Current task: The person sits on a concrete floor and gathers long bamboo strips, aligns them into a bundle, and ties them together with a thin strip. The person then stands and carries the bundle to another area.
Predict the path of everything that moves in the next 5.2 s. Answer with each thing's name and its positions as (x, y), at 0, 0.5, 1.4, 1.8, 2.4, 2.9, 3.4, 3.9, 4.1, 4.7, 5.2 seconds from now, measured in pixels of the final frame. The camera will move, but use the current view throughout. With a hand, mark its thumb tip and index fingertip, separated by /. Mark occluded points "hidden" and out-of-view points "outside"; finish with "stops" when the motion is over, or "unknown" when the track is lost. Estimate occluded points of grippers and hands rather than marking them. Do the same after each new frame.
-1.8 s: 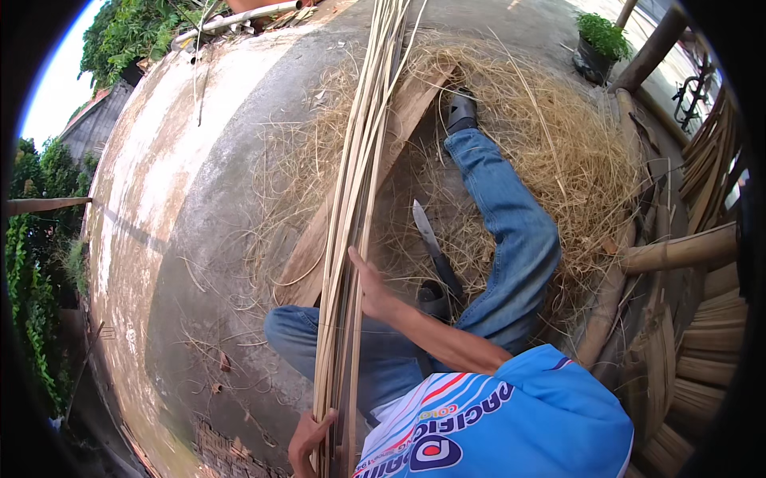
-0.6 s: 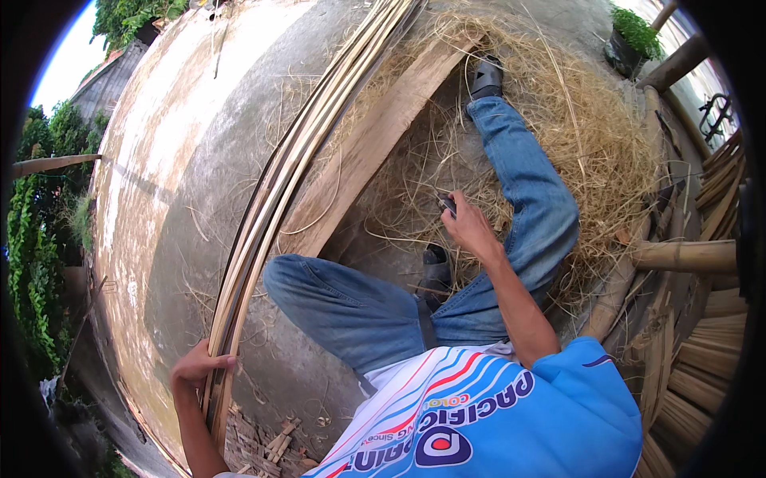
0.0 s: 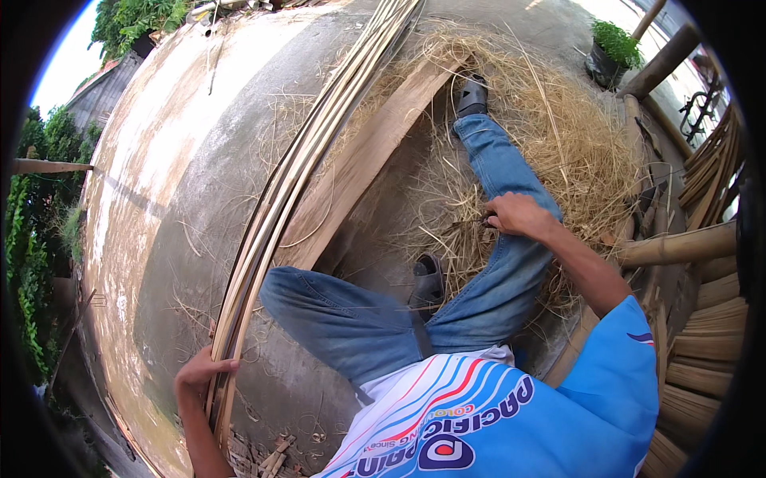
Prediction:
bundle of long bamboo strips: (285, 191) (312, 164) (313, 161) (321, 147) (319, 150) (308, 181) (303, 194) stops
black-handled knife: (482, 217) (450, 93) (586, 140) (619, 159) (546, 143) (580, 176) (463, 204) (565, 227) (597, 235) (472, 211) (542, 255)
pile of bamboo shavings: (563, 161) (559, 126) (552, 136) (582, 155) (576, 136) (569, 150) (574, 166) (579, 168) (591, 171) stops
left hand: (237, 365)/(235, 357) (267, 372)/(265, 365) (265, 388)/(267, 382) (271, 372)/(271, 361) (272, 371)/(267, 359) (277, 367)/(271, 362) stops
right hand: (491, 222)/(491, 211) (465, 110)/(465, 97) (557, 97)/(558, 99) (622, 159)/(628, 165) (549, 152)/(552, 151) (593, 189)/(598, 182) (519, 225)/(518, 225) (530, 232)/(536, 224) (603, 245)/(611, 241) (522, 239)/(519, 234) (555, 262)/(557, 251)

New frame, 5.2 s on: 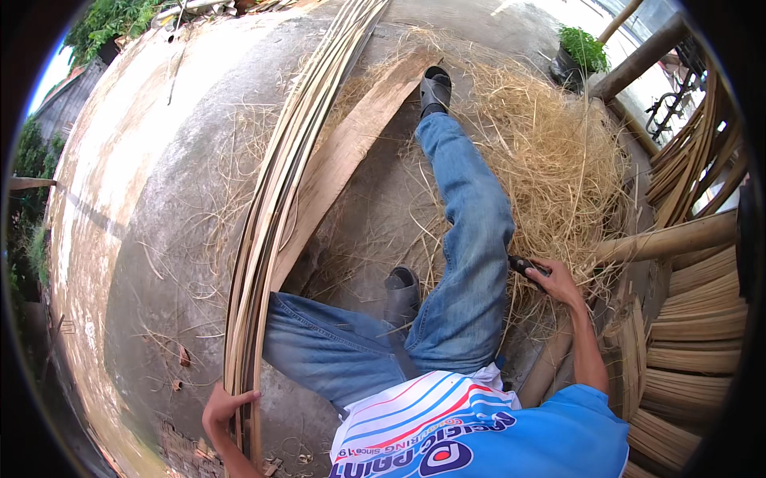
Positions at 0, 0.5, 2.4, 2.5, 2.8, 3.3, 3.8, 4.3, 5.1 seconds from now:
bundle of long bamboo strips: (263, 217) (264, 210) (336, 246) (335, 252) (332, 256) (349, 239) (346, 232) (329, 240) (302, 344)
left hand: (257, 395)/(249, 388) (254, 400)/(245, 393) (328, 436)/(323, 427) (331, 437)/(326, 429) (332, 444)/(325, 436) (336, 412)/(330, 404) (337, 399)/(331, 392) (325, 355)/(319, 349) (302, 456)/(313, 444)
right hand: (527, 269)/(528, 257) (448, 210)/(450, 202) (362, 209)/(313, 212) (367, 205)/(324, 208) (348, 203)/(319, 203) (357, 185)/(340, 192) (353, 175)/(343, 179) (352, 144)/(337, 156) (336, 192)/(337, 198)

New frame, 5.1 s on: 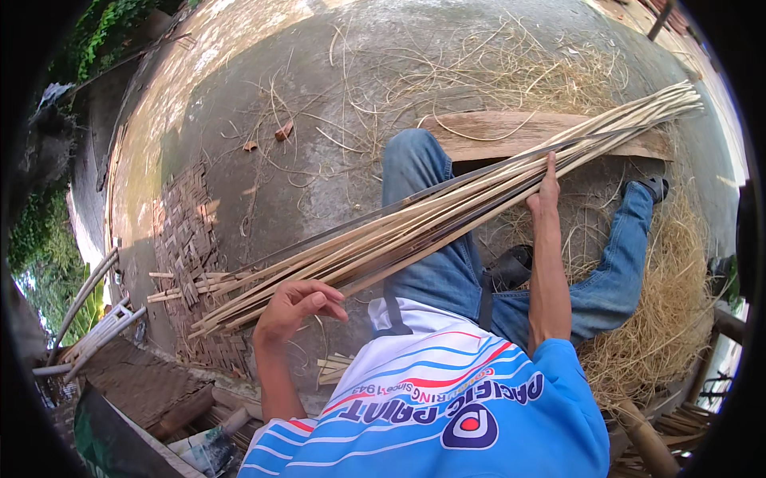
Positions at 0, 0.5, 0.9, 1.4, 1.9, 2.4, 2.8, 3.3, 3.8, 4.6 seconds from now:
bundle of long bamboo strips: (431, 217) (378, 245) (378, 246) (369, 252) (363, 252) (374, 249) (383, 247) (366, 252) (372, 251) (385, 248)
left hand: (332, 298)/(347, 298) (225, 349)/(233, 330) (189, 331)/(199, 328) (201, 327)/(203, 315) (198, 301)/(194, 294) (247, 261)/(251, 264) (273, 237)/(271, 243) (233, 278)/(248, 277) (244, 273)/(249, 277) (336, 259)/(336, 256)
right hand: (554, 154)/(543, 157) (419, 195)/(420, 182) (423, 200)/(430, 191) (421, 190)/(433, 186) (463, 182)/(474, 180) (469, 189)/(480, 187) (467, 193)/(478, 191) (463, 189)/(473, 189) (472, 195)/(484, 195) (410, 195)/(423, 190)

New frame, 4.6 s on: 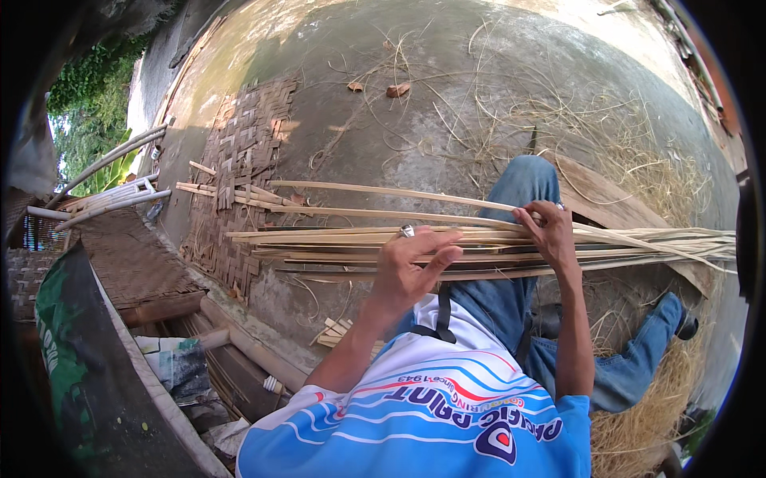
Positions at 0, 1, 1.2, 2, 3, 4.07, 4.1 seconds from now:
bundle of long bamboo strips: (469, 247) (453, 245) (448, 246) (449, 249) (456, 247) (499, 250) (502, 249)
left hand: (446, 240)/(442, 236) (321, 202)/(316, 193) (231, 222)/(230, 224) (236, 228)/(249, 237) (305, 269)/(316, 261) (328, 279)/(346, 268) (326, 278)/(345, 268)
right hand: (517, 214)/(527, 215) (501, 222)/(510, 215) (496, 224)/(505, 215) (451, 258)/(454, 245) (447, 265)/(447, 255) (454, 293)/(456, 275) (455, 295)/(456, 277)

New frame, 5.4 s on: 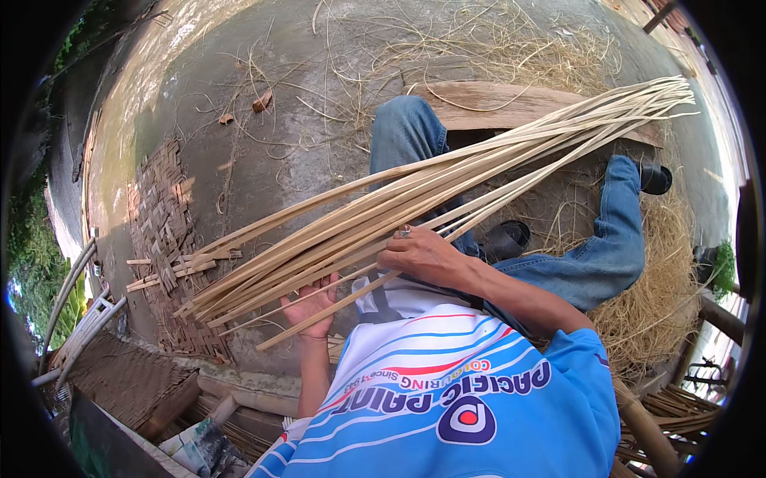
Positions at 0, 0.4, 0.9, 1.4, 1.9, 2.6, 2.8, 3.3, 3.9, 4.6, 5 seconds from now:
bundle of long bamboo strips: (401, 203) (402, 205) (400, 204) (394, 212) (387, 221) (407, 207) (374, 221) (361, 228) (362, 229) (376, 231) (363, 242)
left hand: (275, 286)/(303, 262) (281, 290)/(305, 271) (282, 289)/(306, 272) (282, 280)/(306, 260) (271, 285)/(294, 263) (267, 279)/(291, 255) (243, 301)/(259, 272) (154, 316)/(172, 298) (178, 277)/(202, 270) (171, 262)/(200, 248) (180, 263)/(209, 247)
right hand: (394, 269)/(387, 263) (386, 265)/(380, 255) (397, 249)/(381, 239) (382, 272)/(380, 266) (366, 250)/(348, 239) (361, 270)/(362, 266) (352, 265)/(359, 263) (357, 254)/(351, 246) (362, 241)/(341, 238) (333, 211)/(334, 205) (336, 224)/(332, 218)

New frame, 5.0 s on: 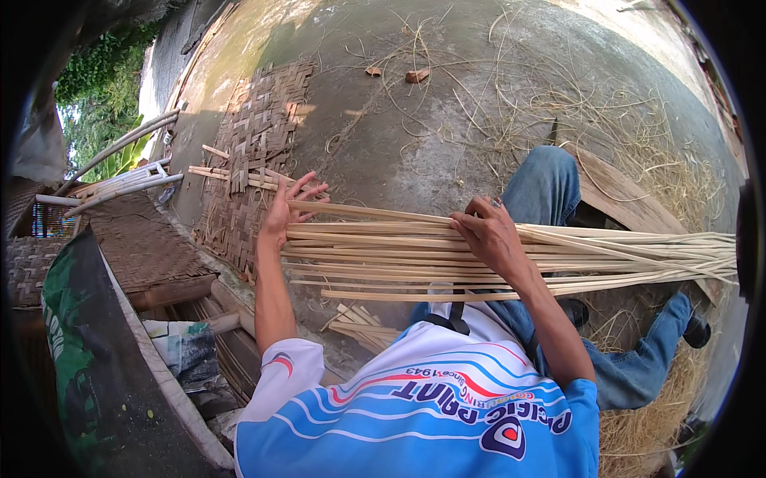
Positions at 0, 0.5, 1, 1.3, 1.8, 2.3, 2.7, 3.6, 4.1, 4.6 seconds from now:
left hand: (280, 174)/(314, 175) (270, 203)/(303, 210) (270, 202)/(301, 197) (310, 225)/(311, 232) (374, 247)/(370, 236) (303, 241)/(284, 219) (282, 219)/(294, 215) (267, 219)/(289, 210) (279, 226)/(291, 225) (283, 216)/(293, 203)
right hand: (456, 226)/(455, 218) (458, 242)/(454, 214) (455, 247)/(458, 211) (456, 236)/(464, 208) (452, 237)/(463, 206) (454, 243)/(464, 204) (453, 244)/(468, 219) (455, 227)/(463, 225) (447, 222)/(453, 214) (437, 215)/(438, 212)

